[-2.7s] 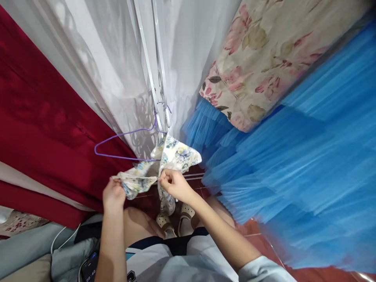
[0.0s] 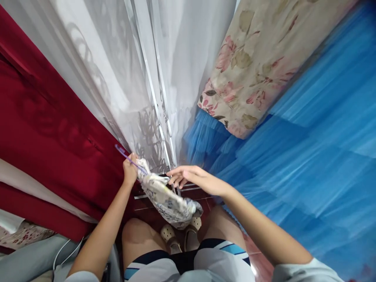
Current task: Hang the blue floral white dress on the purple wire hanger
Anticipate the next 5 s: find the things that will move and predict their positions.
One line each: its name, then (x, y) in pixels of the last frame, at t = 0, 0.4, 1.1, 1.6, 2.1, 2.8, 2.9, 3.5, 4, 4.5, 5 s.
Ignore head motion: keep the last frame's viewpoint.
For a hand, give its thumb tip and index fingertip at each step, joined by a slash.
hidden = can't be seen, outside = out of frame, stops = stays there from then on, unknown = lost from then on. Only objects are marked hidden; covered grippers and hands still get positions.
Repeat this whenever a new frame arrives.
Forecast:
white dress with blue floral print: (167, 201) (146, 215) (167, 191) (169, 183) (168, 184) (176, 175) (172, 174) (175, 180) (191, 165) (198, 171) (193, 174)
purple wire hanger: (134, 161) (160, 176) (164, 155) (172, 150) stops
left hand: (138, 154)/(139, 162) (194, 153)/(197, 160) (119, 181)/(131, 170) (149, 194)/(148, 191) (150, 197)/(150, 195) (182, 197)/(184, 200) (182, 201)/(184, 205) (168, 152)/(168, 155) (151, 175)/(151, 179) (191, 177)/(191, 181) (187, 177)/(184, 166)
right hand: (182, 172)/(171, 174) (202, 182)/(195, 188) (203, 160)/(200, 166) (184, 195)/(184, 189) (181, 191)/(182, 193) (180, 168)/(184, 177) (178, 154)/(182, 163) (177, 162)/(180, 167) (185, 179)/(187, 185) (213, 178)/(214, 180) (189, 167)/(183, 159)

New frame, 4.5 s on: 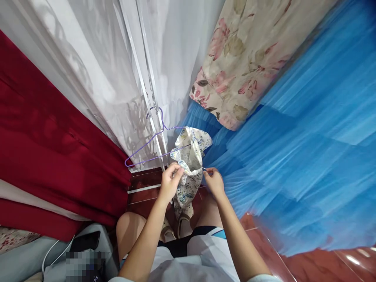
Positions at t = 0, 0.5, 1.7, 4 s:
white dress with blue floral print: (190, 163) (185, 166) (163, 189) (170, 175)
left hand: (183, 170)/(183, 174) (179, 169)/(176, 159) (123, 182)/(127, 180) (119, 159)/(125, 158)
right hand: (204, 170)/(206, 171) (181, 159)/(175, 152) (183, 171)/(175, 150) (191, 150)/(186, 150)

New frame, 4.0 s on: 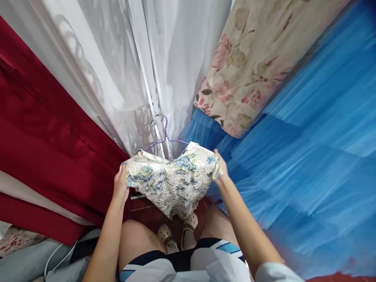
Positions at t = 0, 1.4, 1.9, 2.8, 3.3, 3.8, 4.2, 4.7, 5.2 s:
white dress with blue floral print: (173, 182) hidden hidden (153, 186) (156, 175) (160, 175) (157, 179) (169, 177) (188, 210)
purple wire hanger: (167, 149) hidden hidden (149, 153) stops
right hand: (195, 157)/(190, 157) (205, 272)/(171, 230) (189, 236)/(180, 228) (166, 189)/(171, 197) (163, 183)/(167, 191) (157, 158)/(159, 163) (159, 165)/(163, 169) (170, 186)/(173, 191) (183, 192)/(183, 198)

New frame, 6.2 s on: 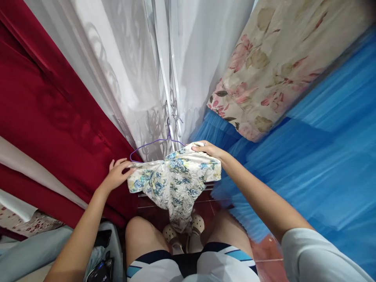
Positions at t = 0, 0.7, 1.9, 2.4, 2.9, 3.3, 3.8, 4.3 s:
white dress with blue floral print: (176, 180) (177, 172) (184, 187) (172, 185) (175, 183) (177, 182) (184, 177) (189, 182)
purple wire hanger: (167, 149) (170, 143) (199, 147) (179, 152) (186, 148) stops
left hand: (134, 170)/(135, 167) (145, 145)/(142, 142) (169, 155)/(182, 153) (159, 199)/(155, 192) unknown
right hand: (193, 150)/(187, 147) (211, 151)/(209, 157) (230, 164)/(219, 161) (227, 163)/(226, 162) (180, 192)/(183, 204) (185, 201)/(183, 211) (187, 156)/(186, 166) (185, 161)/(183, 168)

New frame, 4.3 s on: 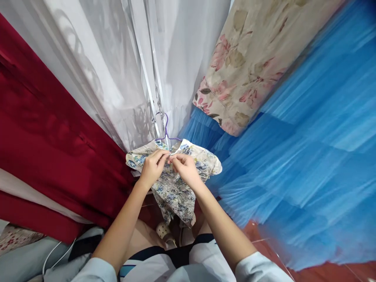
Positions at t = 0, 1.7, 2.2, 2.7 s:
white dress with blue floral print: (175, 179) (184, 167) (190, 163) (197, 174)
left hand: (167, 157)/(170, 154) (134, 164)/(135, 160) unknown
right hand: (171, 158)/(169, 166) (185, 194)/(186, 203) (177, 196)/(177, 180) (196, 164)/(193, 163)

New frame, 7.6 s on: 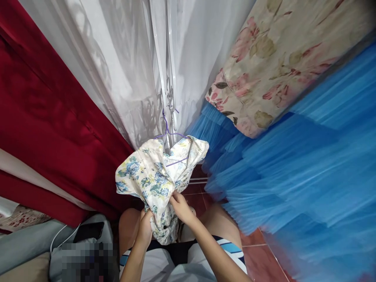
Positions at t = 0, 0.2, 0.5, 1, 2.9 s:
white dress with blue floral print: (159, 176) (157, 179) (164, 169) (164, 172) (201, 202)
left hand: (154, 208)/(155, 206) (140, 204)/(136, 200) (174, 207)/(172, 196) (173, 199)/(173, 202) (183, 207)/(181, 207)
right hand: (169, 196)/(169, 200) (174, 197)/(176, 204) (172, 202)/(174, 209) (168, 142)/(166, 148) (214, 187)/(215, 190)

